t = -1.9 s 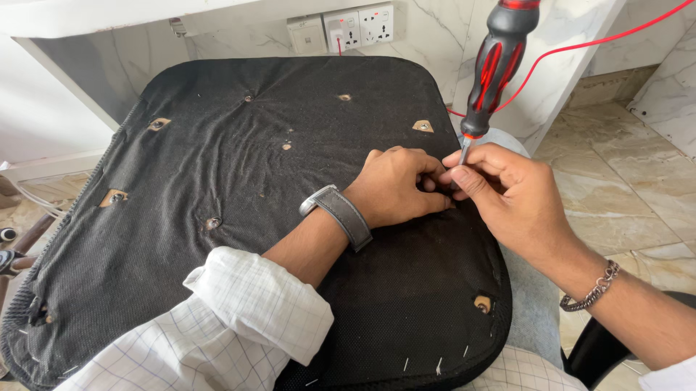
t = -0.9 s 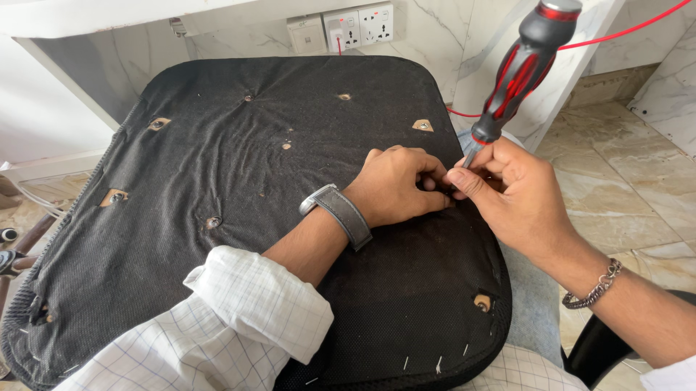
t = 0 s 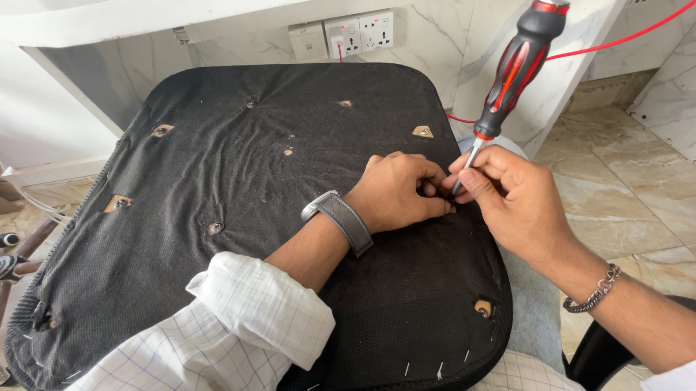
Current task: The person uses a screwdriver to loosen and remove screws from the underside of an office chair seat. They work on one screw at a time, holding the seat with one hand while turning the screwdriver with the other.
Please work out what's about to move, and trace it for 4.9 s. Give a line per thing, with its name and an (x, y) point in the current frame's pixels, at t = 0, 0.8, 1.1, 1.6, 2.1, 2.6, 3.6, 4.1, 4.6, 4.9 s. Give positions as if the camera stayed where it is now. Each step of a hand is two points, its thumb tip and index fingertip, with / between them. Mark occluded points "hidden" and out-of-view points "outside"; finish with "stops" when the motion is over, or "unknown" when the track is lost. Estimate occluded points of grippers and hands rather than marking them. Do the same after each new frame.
red and black screwdriver: (505, 95) (508, 105) (508, 99) (493, 98) (484, 97) (491, 103) (502, 102) (489, 103) stops

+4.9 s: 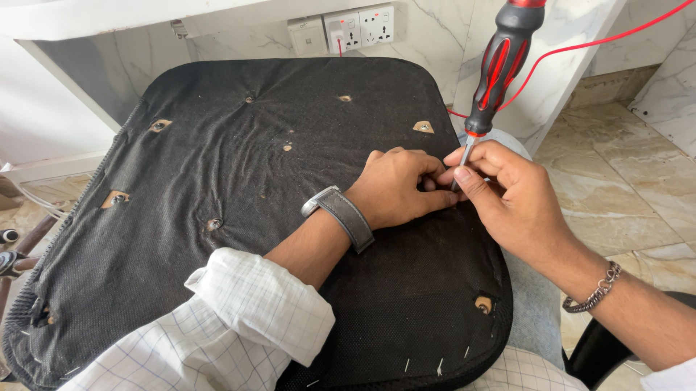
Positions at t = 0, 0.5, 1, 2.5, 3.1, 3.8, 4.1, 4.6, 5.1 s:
red and black screwdriver: (490, 90) (490, 90) (490, 89) (508, 92) (497, 95) (509, 96) (495, 105) (507, 103) (507, 95)
right hand: (459, 171)/(449, 166) (460, 171)/(450, 164) (459, 172)/(451, 163) (464, 166)/(448, 170) (462, 170)/(447, 170) (460, 170)/(449, 169) (453, 180)/(445, 175) (454, 180)/(460, 178) (459, 174)/(447, 175)

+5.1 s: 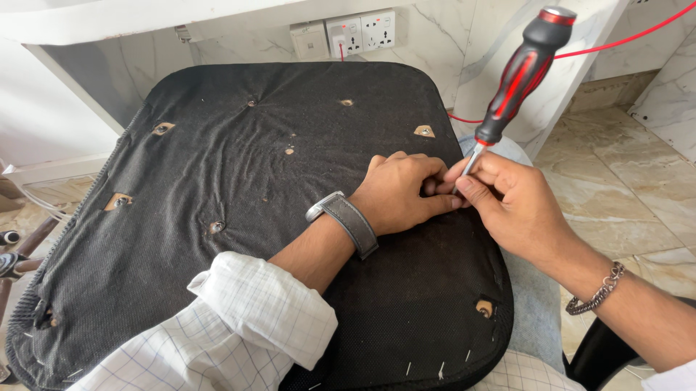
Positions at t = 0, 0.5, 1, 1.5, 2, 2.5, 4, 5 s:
red and black screwdriver: (507, 102) (493, 104) (517, 115) (514, 114) (525, 115) (526, 119) (518, 110) (523, 118)
left hand: (459, 207)/(439, 196) (458, 209)/(442, 192) (454, 211)/(439, 201) (457, 211)/(444, 203) (458, 209)/(446, 201) (457, 211)/(445, 202) (465, 200)/(449, 202) (463, 200)/(449, 206)
right hand: (459, 180)/(447, 181) (466, 174)/(456, 168) (498, 149)/(489, 113) (496, 150)/(483, 124) (492, 146)/(484, 133) (503, 150)/(486, 134) (496, 148)/(481, 141) (487, 155)/(502, 131)

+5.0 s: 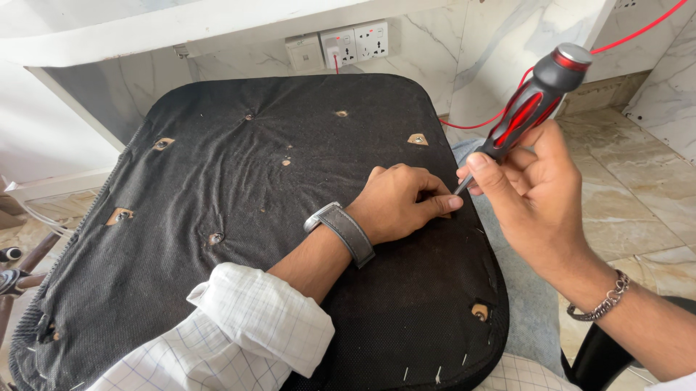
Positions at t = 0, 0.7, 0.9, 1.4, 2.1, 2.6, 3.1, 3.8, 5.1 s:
red and black screwdriver: (515, 123) (519, 122) (512, 120) (509, 121) (495, 118) (498, 121) (512, 124) (512, 127) (514, 120)
left hand: (460, 204)/(447, 210) (457, 202)/(447, 209) (457, 201)/(447, 208) (453, 201)/(446, 206) (457, 206)/(444, 208) (460, 209)/(445, 210) (461, 208)/(445, 209) (450, 215)/(442, 204) (454, 215)/(442, 205)
right hand: (481, 159)/(495, 136) (501, 158)/(487, 138) (493, 155)/(502, 138) (484, 158)/(478, 148) (489, 157)/(468, 145) (484, 163)/(473, 147) (473, 162)/(482, 143) (473, 162)/(485, 131) (456, 176)/(454, 177)

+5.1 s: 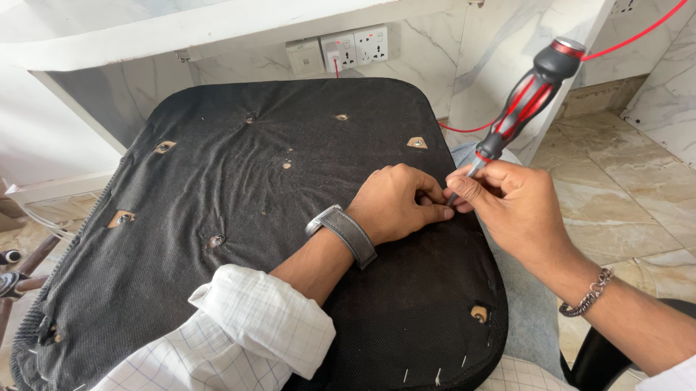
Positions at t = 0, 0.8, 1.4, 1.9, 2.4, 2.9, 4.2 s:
red and black screwdriver: (510, 124) (496, 123) (494, 125) (512, 129) (505, 137) (507, 131) (494, 119)
right hand: (453, 180)/(451, 181) (459, 181)/(447, 184) (451, 186)/(444, 186) (472, 165)/(461, 139) (471, 166)/(481, 132) (464, 168)/(475, 147) (454, 178)/(453, 173)

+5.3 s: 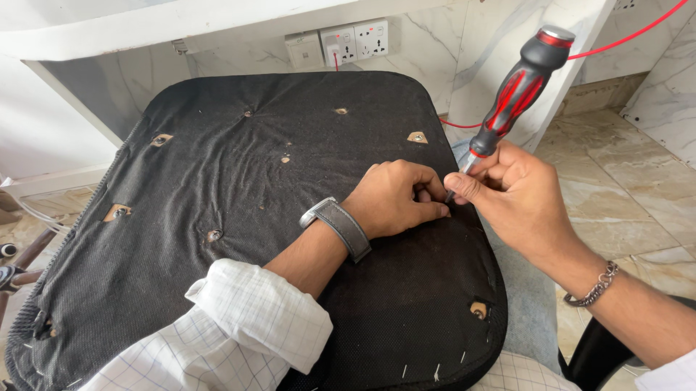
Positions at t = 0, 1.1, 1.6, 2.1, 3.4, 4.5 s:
red and black screwdriver: (502, 116) (477, 109) (495, 111) (504, 117) (496, 111) (503, 106)
right hand: (453, 179)/(462, 171) (455, 176)/(449, 170) (460, 172)/(461, 173) (453, 176)/(462, 177) (452, 180)/(465, 172) (466, 166)/(451, 157)

